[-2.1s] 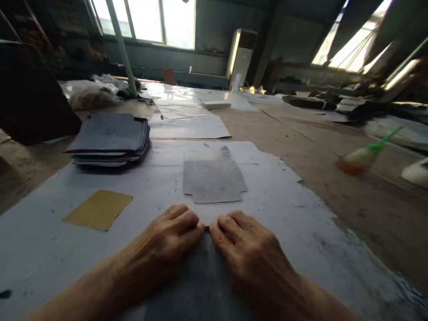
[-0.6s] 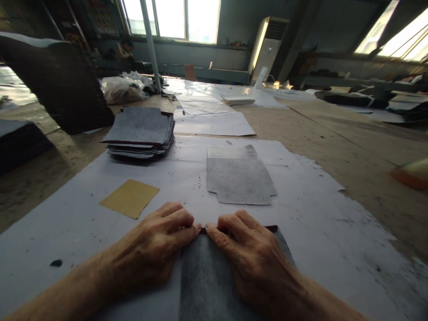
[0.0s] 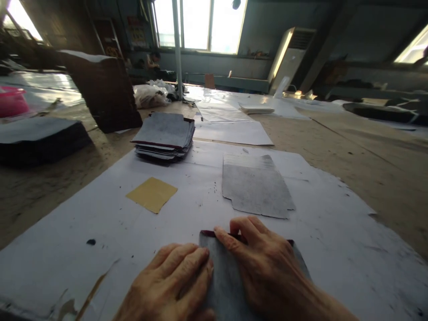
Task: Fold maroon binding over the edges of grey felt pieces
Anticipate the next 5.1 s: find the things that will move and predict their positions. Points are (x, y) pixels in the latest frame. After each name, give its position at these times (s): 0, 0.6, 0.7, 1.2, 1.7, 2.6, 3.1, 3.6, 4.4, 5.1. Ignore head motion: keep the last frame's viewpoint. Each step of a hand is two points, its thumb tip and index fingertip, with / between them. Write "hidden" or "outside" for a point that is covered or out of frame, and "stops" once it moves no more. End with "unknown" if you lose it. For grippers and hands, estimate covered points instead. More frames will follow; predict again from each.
grey felt piece with maroon edge: (231, 284) (234, 285) (234, 285) (234, 287) (234, 289) (207, 282) (209, 286) (151, 245) (147, 211) (133, 198)
left hand: (211, 298)/(213, 267) (207, 294)/(209, 263) (206, 289)/(209, 262) (206, 291)/(210, 264) (206, 293)/(209, 264) (206, 246)/(208, 256) (182, 250)/(189, 249) (144, 193)/(141, 187) (171, 211)/(177, 185) (242, 197)/(244, 189)
right hand: (241, 250)/(215, 232) (235, 247)/(205, 238) (233, 249)/(203, 235) (235, 248)/(202, 235) (231, 250)/(198, 240) (218, 245)/(220, 258) (239, 245)/(245, 250) (248, 209)/(251, 197) (267, 215)/(259, 216) (267, 193)/(260, 195)

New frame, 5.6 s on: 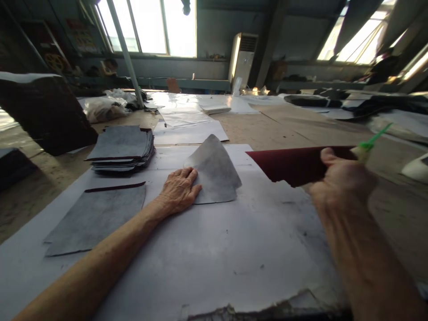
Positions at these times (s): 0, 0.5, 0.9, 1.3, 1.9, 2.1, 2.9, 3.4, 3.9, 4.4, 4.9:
grey felt piece with maroon edge: (301, 165) (222, 265) (218, 268) (233, 266) (231, 262) (230, 258) (226, 249) (232, 255) (227, 257) (223, 261) (209, 256)
left hand: (200, 185)/(198, 173) (204, 195)/(203, 189) (216, 229)/(228, 218) (223, 226)/(237, 227) (230, 220)/(240, 215) (234, 221)/(248, 223) (246, 235)/(253, 233) (222, 222)/(243, 224) (222, 227)/(234, 224) (224, 232)/(234, 228) (200, 217)/(216, 225)
right hand: (314, 137)/(298, 135) (214, 292)/(204, 282) unknown

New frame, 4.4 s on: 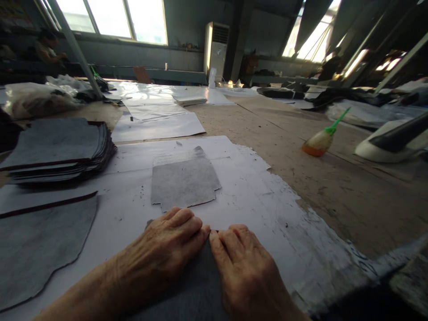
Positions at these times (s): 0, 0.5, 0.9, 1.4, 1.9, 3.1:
grey felt piece with maroon edge: (197, 285) (181, 283) (168, 280) (167, 278) (159, 274) (163, 279)
left hand: (199, 242)/(212, 234) (170, 228)/(190, 234) (165, 229)/(184, 237) (154, 229)/(173, 234) (129, 225)/(158, 231) (134, 283)/(156, 271)
right hand: (224, 250)/(207, 240) (225, 248)/(203, 234) (201, 248)/(182, 238) (198, 245)/(179, 237) (185, 241)/(166, 236) (176, 230)/(159, 224)

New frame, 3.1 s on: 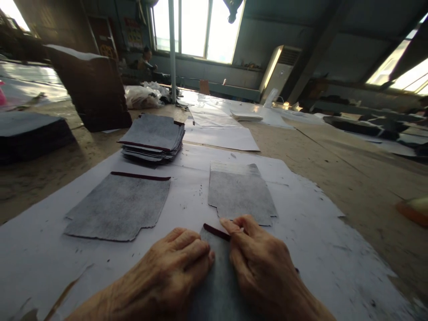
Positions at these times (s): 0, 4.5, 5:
grey felt piece with maroon edge: (222, 285) (110, 196) (118, 207)
left hand: (202, 274)/(218, 274) (123, 162)/(128, 161) (136, 178)/(139, 177)

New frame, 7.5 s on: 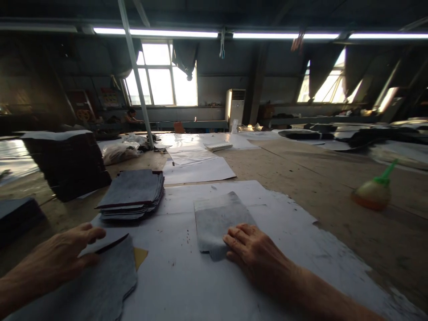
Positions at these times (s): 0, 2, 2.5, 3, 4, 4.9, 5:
grey felt piece with maroon edge: (224, 228) hidden outside outside outside outside outside
left hand: (100, 247)/(105, 238) (217, 253)/(217, 234) (232, 259)/(230, 247) (253, 286)/(256, 276) (260, 299)/(276, 293) (234, 288)/(254, 278) (237, 293)/(255, 278)

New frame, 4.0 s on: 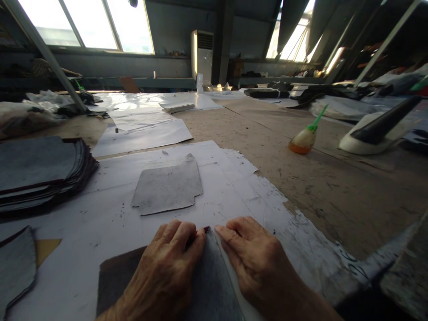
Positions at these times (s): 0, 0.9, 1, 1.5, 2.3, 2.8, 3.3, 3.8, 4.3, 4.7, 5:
grey felt piece with maroon edge: (187, 284) (188, 289) (188, 288) (191, 293) (160, 303) (152, 309) (137, 308) (137, 311) (124, 303) stops
left hand: (190, 249)/(208, 238) (158, 250)/(182, 234) (159, 254)/(182, 234) (165, 256)/(182, 245) (143, 253)/(165, 245) (138, 263)/(157, 256) (107, 263)/(134, 251) (109, 270)/(126, 274) outside/(115, 315) outside/(112, 317) outside
right hand: (231, 239)/(215, 239) (225, 247)/(203, 236) (224, 249)/(202, 238) (227, 247)/(200, 239) (193, 255)/(175, 242) (182, 257)/(170, 252) (161, 257)/(148, 249) (145, 272)/(139, 277) (142, 261)/(112, 258) (147, 264)/(111, 257) (147, 263)/(107, 263)

